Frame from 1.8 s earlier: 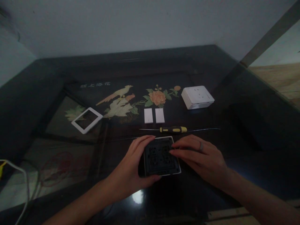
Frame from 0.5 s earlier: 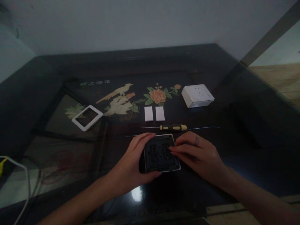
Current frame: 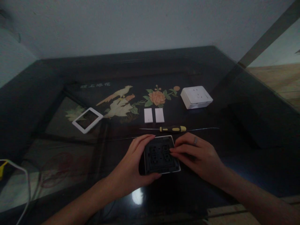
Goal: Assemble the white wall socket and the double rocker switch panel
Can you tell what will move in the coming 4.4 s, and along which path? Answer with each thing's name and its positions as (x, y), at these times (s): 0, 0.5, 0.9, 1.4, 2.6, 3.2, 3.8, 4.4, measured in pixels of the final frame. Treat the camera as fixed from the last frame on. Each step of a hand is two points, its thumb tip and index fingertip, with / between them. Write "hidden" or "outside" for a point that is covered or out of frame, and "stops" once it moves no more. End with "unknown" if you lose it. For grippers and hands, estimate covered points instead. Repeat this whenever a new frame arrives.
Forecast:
yellow and black screwdriver: (169, 129) (169, 129) (170, 129) (178, 126) (224, 134) (190, 145) (198, 144) (206, 154)
right hand: (174, 151)/(171, 153) (171, 150)/(172, 153) (180, 134)/(177, 124) (184, 129)/(183, 122) (233, 132)/(232, 122) (186, 153)/(168, 136) (183, 152)/(182, 144) (196, 158)/(169, 150)

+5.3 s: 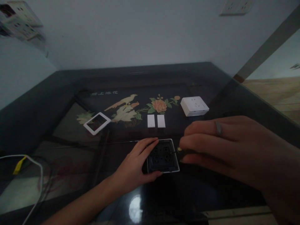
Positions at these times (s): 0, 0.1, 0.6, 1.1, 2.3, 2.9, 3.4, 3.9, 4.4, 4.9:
yellow and black screwdriver: (183, 149) (182, 149) (190, 147) (180, 147) (182, 148) (192, 146) (187, 151) (182, 155) (187, 143) (184, 138)

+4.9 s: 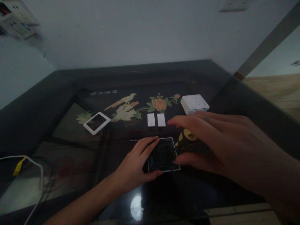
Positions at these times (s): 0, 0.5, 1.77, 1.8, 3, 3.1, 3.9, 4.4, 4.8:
yellow and black screwdriver: (185, 137) (185, 145) (183, 139) (185, 139) (187, 135) (184, 133) (161, 131) (157, 132) (156, 130)
left hand: (158, 170)/(160, 141) (159, 171)/(160, 142) (158, 170)/(161, 141) (158, 170)/(161, 141) (158, 171)/(162, 142) (159, 171)/(162, 142) (163, 179)/(165, 145) (140, 139)/(146, 133) (114, 122)/(119, 119)
right hand: (174, 147)/(173, 129) (177, 147)/(172, 140) (176, 150)/(166, 135) (180, 149)/(165, 134) (165, 140)/(178, 130) (166, 141)/(174, 127) (165, 130)/(166, 126) (164, 133)/(161, 130) (182, 136)/(175, 137)

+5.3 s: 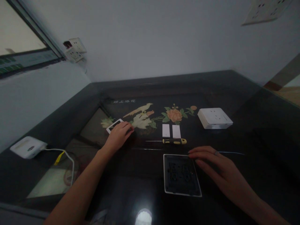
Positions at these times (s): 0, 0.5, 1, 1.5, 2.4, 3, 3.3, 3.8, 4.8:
small metal screw: hidden (157, 145) (170, 168) (170, 168) (170, 173) (169, 167) (171, 170) stops
left hand: (133, 131)/(133, 131) (153, 146)/(156, 146) (168, 168)/(170, 169) (168, 168)/(170, 169) (168, 172)/(170, 172) (167, 167)/(169, 167) (170, 169)/(171, 169) (171, 172)/(174, 173) (169, 169)/(170, 172)
right hand: (197, 160)/(189, 160) (184, 202)/(176, 158) (181, 192)/(174, 162) (177, 201)/(169, 161) (175, 193)/(170, 169) (177, 200)/(173, 157) (176, 203)/(170, 160) (176, 204)/(171, 162) (175, 199)/(169, 160)

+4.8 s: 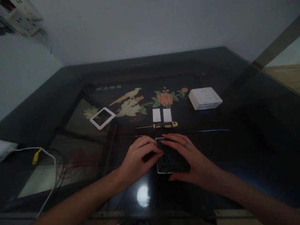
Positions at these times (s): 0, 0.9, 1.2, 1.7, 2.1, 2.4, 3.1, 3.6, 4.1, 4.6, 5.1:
yellow and black screwdriver: (163, 125) (163, 125) (163, 125) (165, 125) (166, 126) (124, 111) (132, 125) (133, 125) (134, 132) (150, 140) (159, 138)
left hand: (160, 152)/(161, 155) (160, 149)/(160, 146) (160, 152)/(160, 149) (159, 131)/(164, 122) (162, 128)/(168, 121) (131, 113)/(120, 94) (136, 125)/(118, 103) (137, 126)/(119, 103) (142, 136)/(120, 110) (163, 149)/(155, 125) (169, 147)/(169, 126)
right hand: (167, 178)/(159, 144) (167, 178)/(159, 142) (168, 179)/(160, 143) (173, 176)/(164, 140) (176, 173)/(167, 139) (175, 170)/(166, 139) stops

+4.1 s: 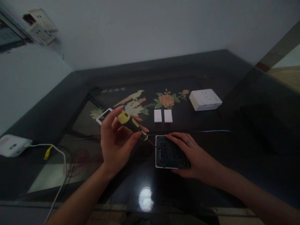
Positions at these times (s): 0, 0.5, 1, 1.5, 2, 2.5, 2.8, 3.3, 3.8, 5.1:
yellow and black screwdriver: (135, 128) (149, 134) (156, 133) (154, 132) (154, 131) (153, 126) (153, 123) (154, 129) (150, 126) (152, 129)
left hand: (143, 132)/(123, 109) (161, 145)/(153, 121) (167, 142)/(166, 122) (153, 140)/(172, 119) (158, 141)/(168, 117) (160, 135)/(166, 114) (158, 132)/(167, 112) (158, 139)/(170, 118) (154, 132)/(166, 121) (153, 127)/(168, 118)

